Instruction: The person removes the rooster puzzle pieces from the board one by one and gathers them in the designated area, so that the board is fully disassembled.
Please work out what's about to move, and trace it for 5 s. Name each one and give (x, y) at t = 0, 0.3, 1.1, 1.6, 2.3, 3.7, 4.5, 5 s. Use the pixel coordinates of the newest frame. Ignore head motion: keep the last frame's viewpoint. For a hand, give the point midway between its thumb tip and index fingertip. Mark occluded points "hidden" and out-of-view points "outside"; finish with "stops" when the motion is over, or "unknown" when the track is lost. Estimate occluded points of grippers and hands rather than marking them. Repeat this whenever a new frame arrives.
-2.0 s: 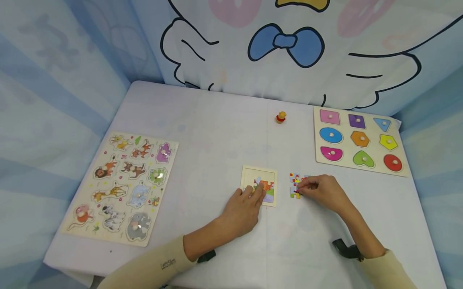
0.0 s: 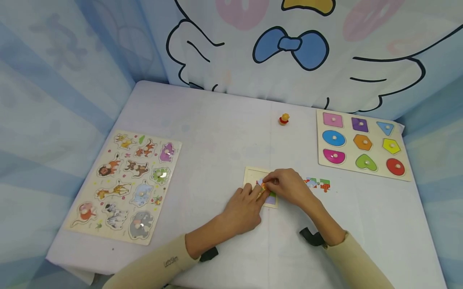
blue, green and orange jigsaw piece: (261, 185) (261, 185) (261, 185) (262, 185) (261, 185) (311, 198) (312, 198) hidden
right hand: (266, 184) (266, 183) (266, 183) (268, 183) (267, 184) (318, 192) (318, 194) (301, 188)

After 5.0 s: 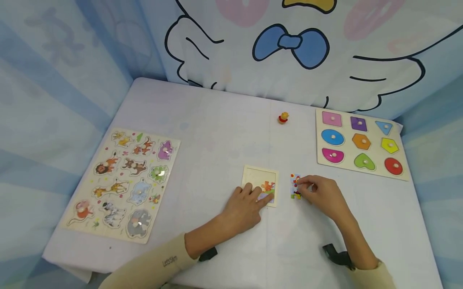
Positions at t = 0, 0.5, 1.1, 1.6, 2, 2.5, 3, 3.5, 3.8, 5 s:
orange and green jigsaw piece: (269, 186) (268, 187) (268, 186) (268, 186) (269, 186) (269, 187) (271, 184) (317, 191) (325, 198) (323, 197)
right hand: (299, 187) (275, 185) (275, 183) (275, 183) (275, 185) (275, 185) (280, 183) (322, 189) (331, 194) (327, 194)

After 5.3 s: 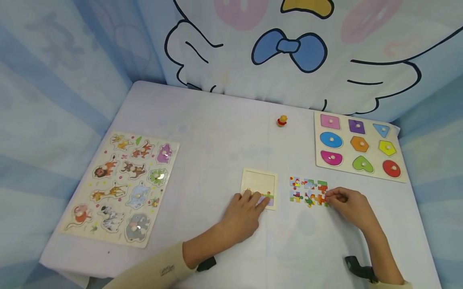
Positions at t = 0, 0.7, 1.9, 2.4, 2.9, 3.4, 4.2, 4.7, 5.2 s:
left hand: (264, 206) (262, 214) stops
right hand: (327, 196) (265, 191) (255, 193) stops

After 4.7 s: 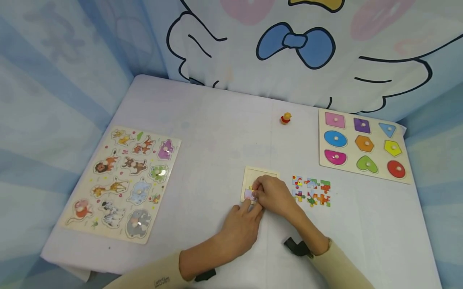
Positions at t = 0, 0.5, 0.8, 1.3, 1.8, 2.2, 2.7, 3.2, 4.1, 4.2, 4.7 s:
lilac jigsaw corner piece: (249, 194) (249, 193) (249, 193) (249, 194) (263, 189) (295, 203) (298, 211) stops
right hand: (257, 192) (256, 192) (256, 192) (256, 193) (271, 187) (302, 201) (304, 209) (303, 208) (303, 206) (301, 203) (266, 194)

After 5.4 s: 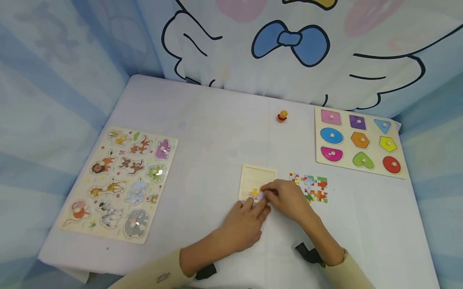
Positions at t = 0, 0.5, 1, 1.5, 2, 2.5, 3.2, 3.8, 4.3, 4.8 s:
yellow and lilac jigsaw piece: (255, 193) (256, 193) (257, 194) (256, 194) (262, 190) (308, 203) (308, 211) stops
left hand: (266, 219) (267, 217) (266, 218) (266, 219) (266, 217) (267, 211) (267, 208) (265, 208) (264, 209) (261, 208)
right hand: (265, 191) (264, 191) (264, 193) (264, 193) (270, 188) (314, 202) (315, 209) (314, 208) (314, 209) (313, 204)

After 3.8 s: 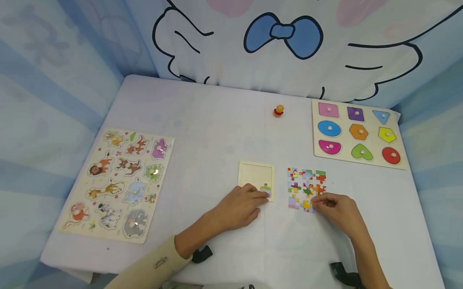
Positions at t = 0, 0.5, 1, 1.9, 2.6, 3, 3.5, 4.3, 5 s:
lilac and green jigsaw corner piece: (266, 190) (266, 190) (266, 190) (265, 192) (265, 192) (265, 192) (273, 190) (325, 207) (323, 206)
left hand: (264, 204) (262, 205) (260, 203) (257, 201) stops
right hand: (313, 202) (313, 203) (312, 198) (269, 191) (270, 191) (271, 190) (280, 189) (329, 202) (326, 201)

